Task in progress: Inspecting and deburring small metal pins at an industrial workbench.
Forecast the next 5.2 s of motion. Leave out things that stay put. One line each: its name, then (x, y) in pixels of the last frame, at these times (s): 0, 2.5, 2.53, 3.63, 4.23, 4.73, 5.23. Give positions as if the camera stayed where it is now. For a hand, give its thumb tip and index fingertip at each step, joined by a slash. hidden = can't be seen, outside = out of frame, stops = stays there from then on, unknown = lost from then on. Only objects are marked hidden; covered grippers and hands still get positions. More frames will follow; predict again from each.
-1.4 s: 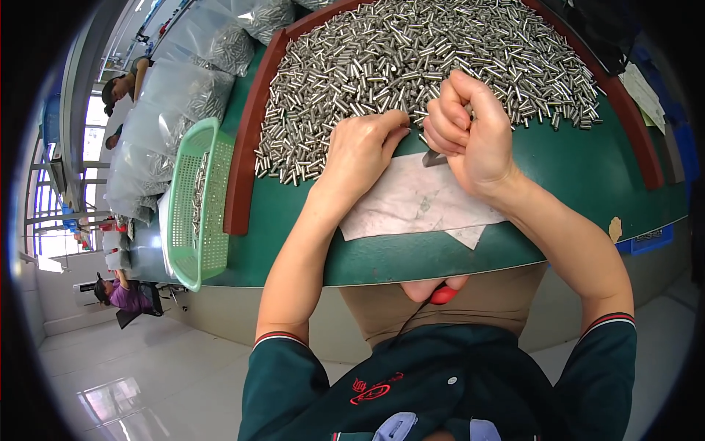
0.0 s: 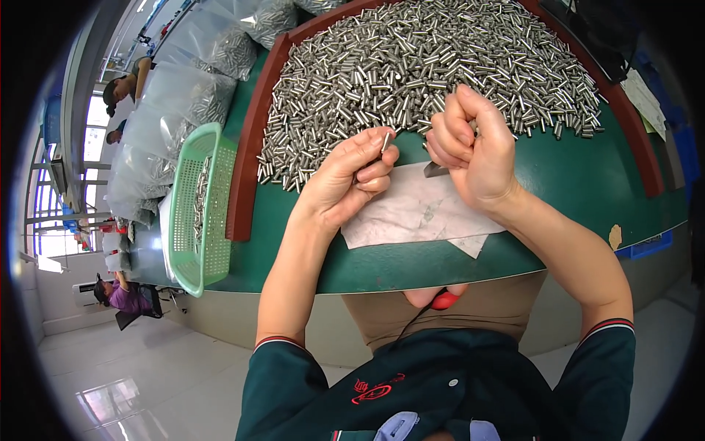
small steel pin: (386, 142) (413, 176) (414, 176) hidden hidden hidden hidden
small steel pin: hidden hidden hidden hidden (387, 138) (414, 179) (413, 179)
left hand: (375, 138)/(391, 135) (403, 180)/(397, 177) (403, 180)/(398, 177) (350, 120)/(358, 140) (378, 142)/(375, 139) (403, 182)/(396, 183) (404, 182)/(396, 182)
right hand: (459, 88)/(472, 140) (451, 96)/(461, 148) (450, 97)/(460, 148) (453, 96)/(466, 142) stops

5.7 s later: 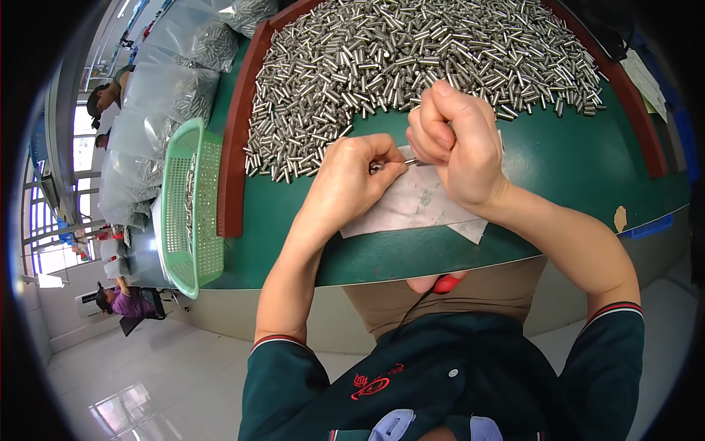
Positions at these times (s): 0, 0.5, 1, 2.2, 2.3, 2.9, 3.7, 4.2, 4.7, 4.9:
small steel pin: (409, 162) (363, 121) (358, 118) hidden hidden hidden hidden hidden hidden hidden
small steel pin: hidden hidden hidden (394, 136) (369, 120) (345, 111) hidden hidden hidden hidden
small steel pin: hidden hidden hidden hidden hidden hidden (385, 115) (386, 125) (389, 126) (407, 149)
handful of steel pins: (376, 166) (341, 152) (343, 141) (356, 147) (353, 145) (335, 137) (345, 138) (356, 133) (362, 146) (364, 150)
left hand: (397, 167)/(391, 165) (359, 127)/(357, 134) (343, 108)/(362, 114) (385, 135)/(384, 142) (364, 120)/(375, 133) (327, 102)/(351, 110) (372, 122)/(372, 127) (376, 128)/(382, 123) (378, 127)/(385, 130) (397, 147)/(392, 152)
right hand: (434, 91)/(446, 142) (440, 74)/(456, 126) (438, 73)/(458, 122) unknown

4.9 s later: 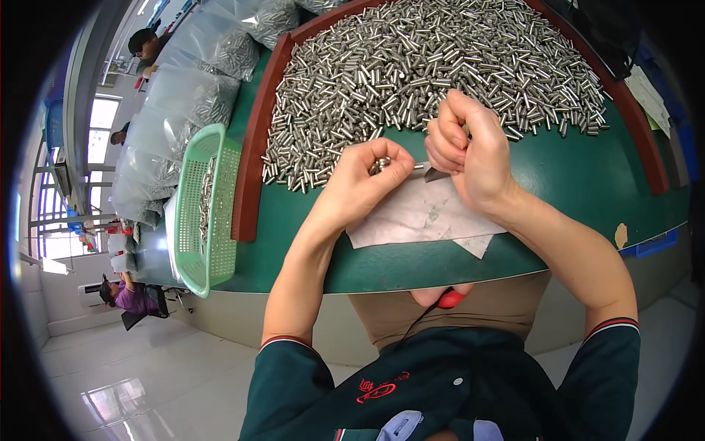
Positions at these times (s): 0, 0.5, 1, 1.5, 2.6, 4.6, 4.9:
small steel pin: (419, 166) (409, 178) (408, 179) (409, 177) hidden hidden hidden
handful of steel pins: (379, 165) (393, 183) (394, 184) (395, 181) hidden hidden hidden
left hand: (409, 164)/(405, 169) (411, 185)/(400, 179) (412, 186)/(400, 180) (410, 184)/(401, 178) (161, 165)/(164, 163) (392, 154)/(388, 139) (388, 149)/(385, 142)
right hand: (450, 92)/(464, 140) (460, 93)/(466, 144) (457, 96)/(465, 147) (435, 108)/(450, 155) (442, 98)/(459, 147) unknown

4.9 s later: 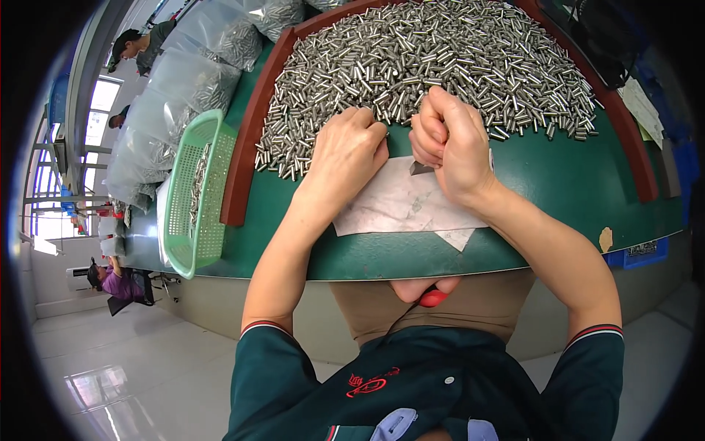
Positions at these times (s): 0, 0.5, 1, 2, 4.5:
small steel pin: hidden (381, 126) (389, 144) (397, 171) hidden
left hand: (377, 143)/(374, 136) (381, 133)/(377, 125) (387, 153)/(382, 145) (395, 177)/(388, 171) (393, 174)/(391, 168)

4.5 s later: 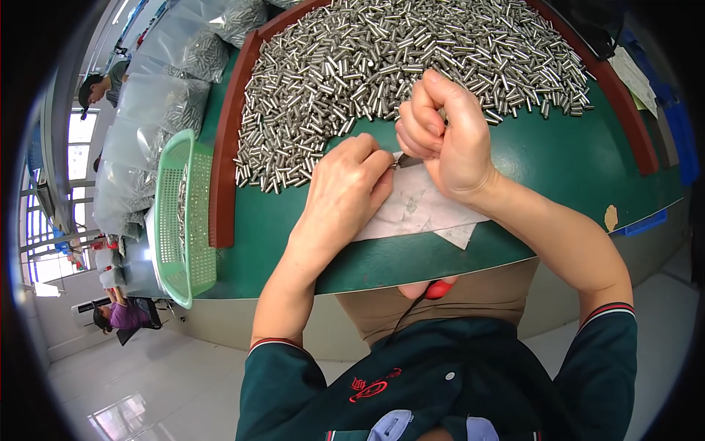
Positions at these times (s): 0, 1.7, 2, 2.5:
left hand: (383, 173)/(380, 167) (343, 122)/(336, 133) (364, 125)/(351, 122) (350, 126)/(352, 124)

